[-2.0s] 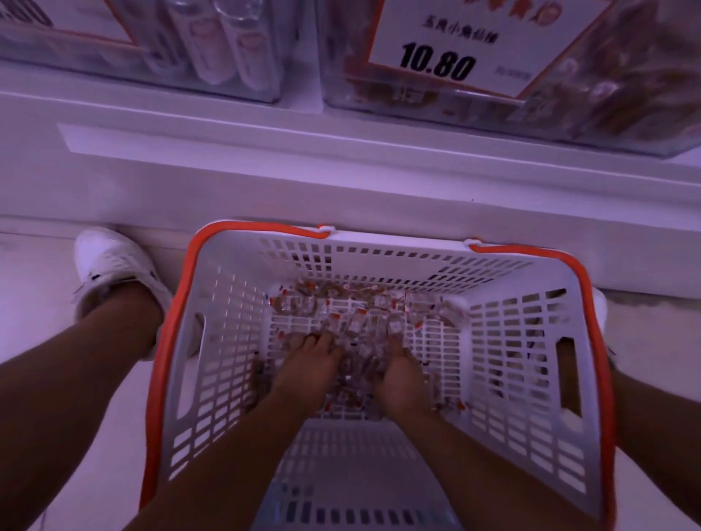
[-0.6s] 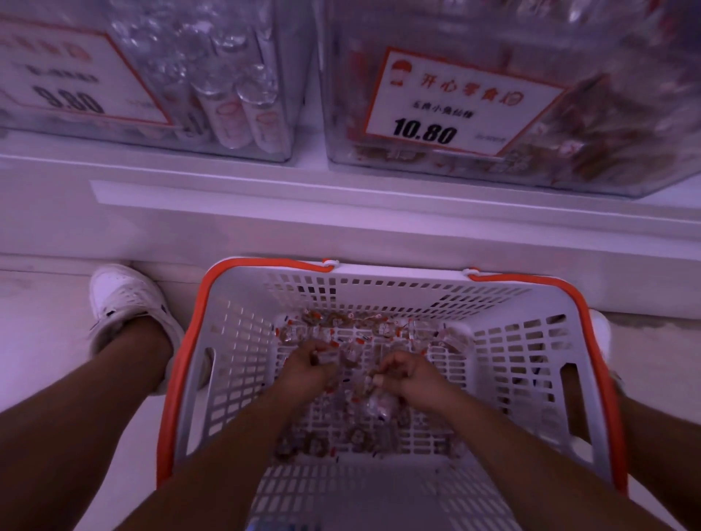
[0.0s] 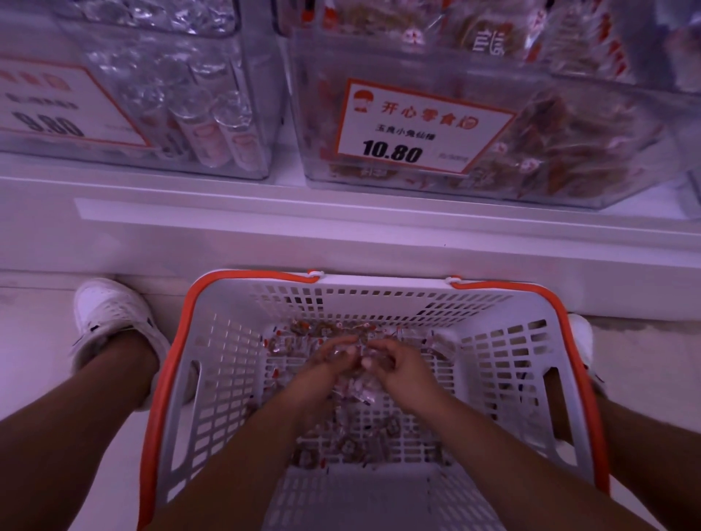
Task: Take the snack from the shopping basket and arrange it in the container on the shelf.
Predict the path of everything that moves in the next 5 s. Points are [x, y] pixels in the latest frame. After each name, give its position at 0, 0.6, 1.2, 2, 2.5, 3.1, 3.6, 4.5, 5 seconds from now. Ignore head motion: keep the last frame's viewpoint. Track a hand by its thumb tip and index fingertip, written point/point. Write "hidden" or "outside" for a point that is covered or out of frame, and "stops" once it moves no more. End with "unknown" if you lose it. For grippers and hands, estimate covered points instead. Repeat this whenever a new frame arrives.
bunch of clear-wrapped brown snacks: [357, 378] [351, 370] [331, 384] [360, 297] [474, 175] [424, 101] [457, 102] [436, 100] [432, 91]
left hand: [359, 353]/[362, 343] [350, 342]/[362, 352] [324, 362]/[317, 366] [426, 319]/[391, 291] unknown
right hand: [364, 357]/[364, 342] [372, 341]/[376, 332] [365, 364]/[381, 357] [411, 330]/[381, 319] unknown

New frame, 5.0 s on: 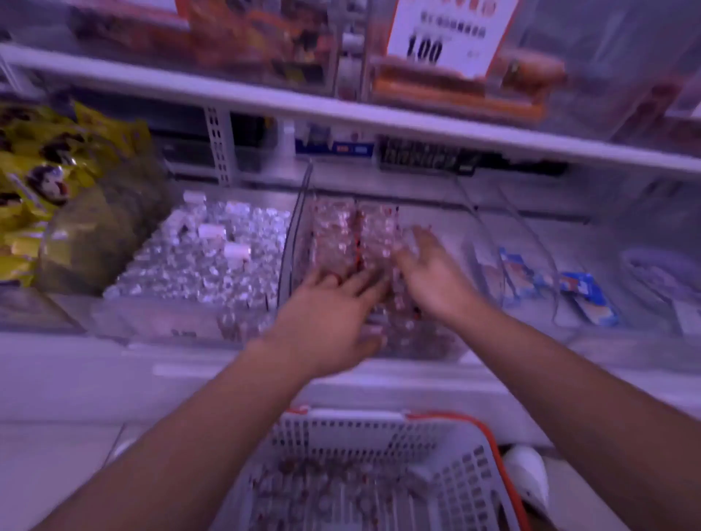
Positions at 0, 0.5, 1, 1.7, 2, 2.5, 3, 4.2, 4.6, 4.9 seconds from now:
bunch of clear-wrapped brown snacks: [378, 287] [380, 271] hidden hidden hidden hidden hidden hidden hidden hidden
bunch of clear-wrapped brown snacks: hidden hidden hidden hidden [332, 515] outside outside [393, 471] [397, 441] [389, 432]
left hand: [383, 333]/[391, 271] outside [277, 514]/[280, 476] [283, 512]/[284, 491] [304, 504]/[291, 507] outside/[294, 507] outside/[294, 516] [404, 456]/[416, 456] [397, 398]/[409, 410] [410, 396]/[414, 393]
right hand: [395, 242]/[396, 230] [417, 495]/[424, 483] [411, 510]/[406, 491] [392, 492]/[396, 477] [377, 516]/[383, 516] outside/[358, 517] outside [389, 458]/[395, 442] [400, 380]/[390, 392] [407, 385]/[384, 406]

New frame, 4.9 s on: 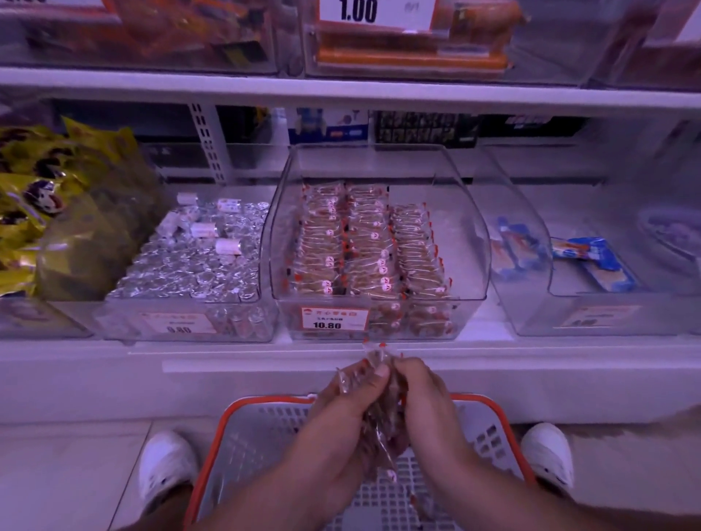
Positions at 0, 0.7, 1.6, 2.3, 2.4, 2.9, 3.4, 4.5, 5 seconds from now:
bunch of clear-wrapped brown snacks: [378, 407] [368, 386] [391, 363] [374, 358] [374, 360] [367, 366] [368, 383] [361, 372] [359, 355]
left hand: [394, 370]/[403, 368] [385, 369]/[354, 307] [409, 384]/[392, 315] [400, 374]/[383, 319] [408, 381]/[382, 320] [400, 385]/[374, 340] [408, 386]/[359, 311] [363, 311]/[366, 304] [353, 319]/[373, 313]
right hand: [396, 360]/[372, 382] [382, 362]/[344, 364] [416, 349]/[362, 342] [397, 350]/[348, 344] [394, 350]/[346, 344] [385, 350]/[337, 344] [387, 361]/[342, 351] [354, 394]/[360, 302] [346, 382]/[387, 297]

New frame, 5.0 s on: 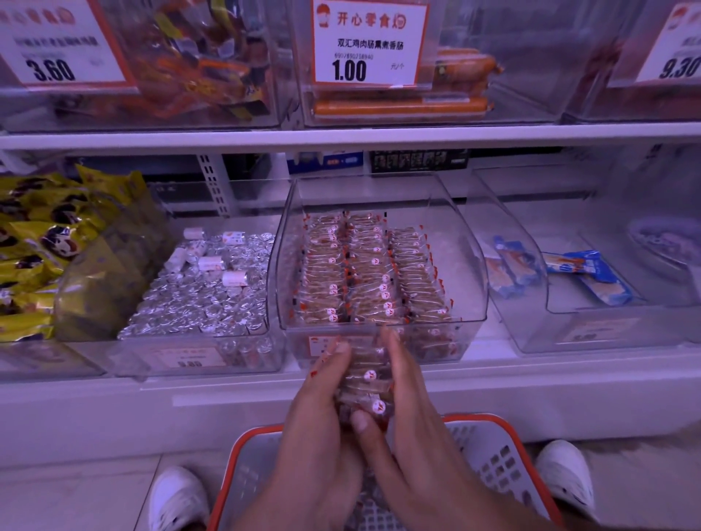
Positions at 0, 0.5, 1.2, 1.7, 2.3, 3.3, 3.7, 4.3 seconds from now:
bunch of clear-wrapped brown snacks: [367, 383] [368, 388] [431, 322] [441, 259] [410, 227] [415, 225] [431, 227] hidden
left hand: [359, 347]/[378, 339] [353, 356]/[347, 328] [419, 368]/[446, 308] [438, 288]/[429, 228] [412, 241]/[417, 208] [417, 233]/[408, 227] [414, 285]/[417, 284] [333, 529]/[321, 517]
right hand: [356, 410]/[391, 325] [352, 417]/[367, 337] [413, 360]/[428, 255] [510, 239]/[492, 218] [471, 287]/[477, 244] [468, 300]/[484, 240] [523, 345]/[519, 312] [428, 524]/[457, 492]

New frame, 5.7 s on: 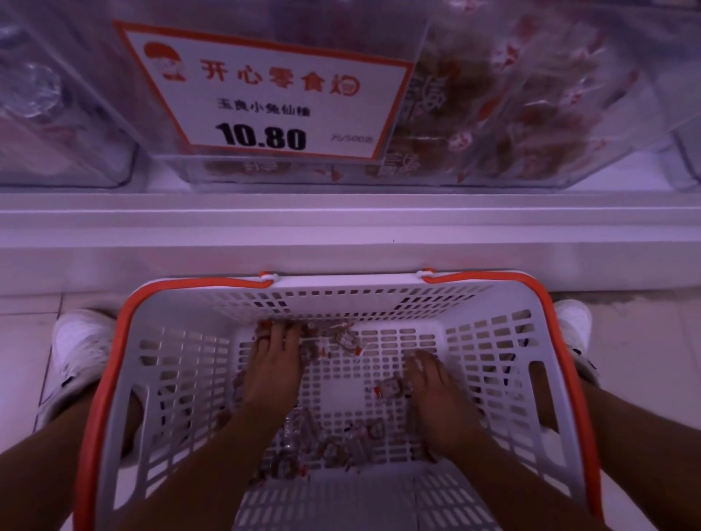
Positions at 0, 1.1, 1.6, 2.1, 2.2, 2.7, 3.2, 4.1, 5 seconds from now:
bunch of clear-wrapped brown snacks: hidden hidden hidden [382, 439] [387, 436] [367, 412] [358, 387] [432, 439] [471, 379]
left hand: [295, 363]/[296, 328] [314, 391]/[319, 359] [324, 402]/[322, 388] [366, 452]/[365, 432] [365, 444]/[366, 417] [340, 477]/[344, 453] [339, 381]/[336, 370] [396, 385]/[363, 299] [553, 331]/[486, 204]
right hand: [421, 406]/[411, 354] [437, 407]/[427, 366] [412, 426]/[424, 413] [405, 429]/[423, 393] [408, 430]/[417, 391] [384, 412]/[386, 374] [377, 385]/[394, 393] [554, 428]/[487, 408] [521, 320]/[352, 300]

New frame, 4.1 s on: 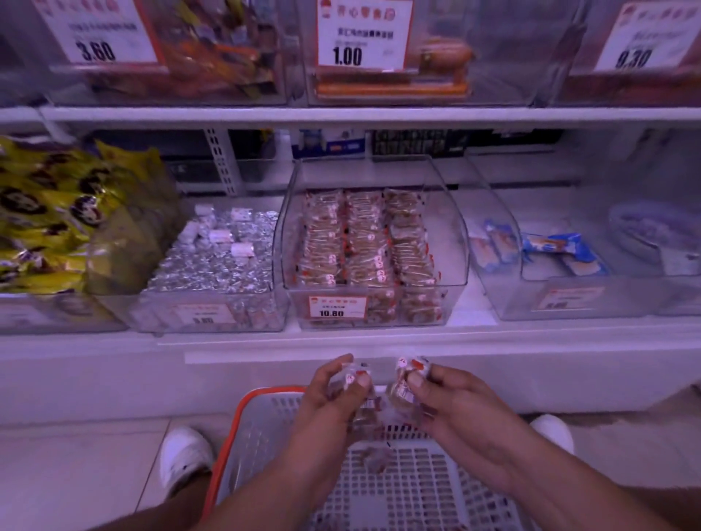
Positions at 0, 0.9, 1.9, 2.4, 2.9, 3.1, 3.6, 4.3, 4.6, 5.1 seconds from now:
bunch of clear-wrapped brown snacks: [381, 394] [379, 360] [384, 296] [431, 194] [411, 211] [403, 208] [404, 206] [414, 219] [411, 215] [413, 220]
left hand: [370, 378]/[361, 357] [390, 346]/[379, 325] [402, 283]/[401, 267] [386, 155]/[394, 183] [404, 214]/[407, 206] [398, 210]/[398, 197] [405, 222]/[402, 199] [421, 233]/[425, 191] [416, 233]/[427, 188] [422, 236]/[425, 188]
right hand: [407, 380]/[392, 378] [386, 346]/[355, 345] [379, 318]/[389, 251] [428, 218]/[431, 160] [416, 240]/[398, 170] [412, 233]/[392, 163] [407, 225]/[394, 159] [444, 217]/[447, 182] [456, 246]/[462, 203] [492, 315]/[493, 271]

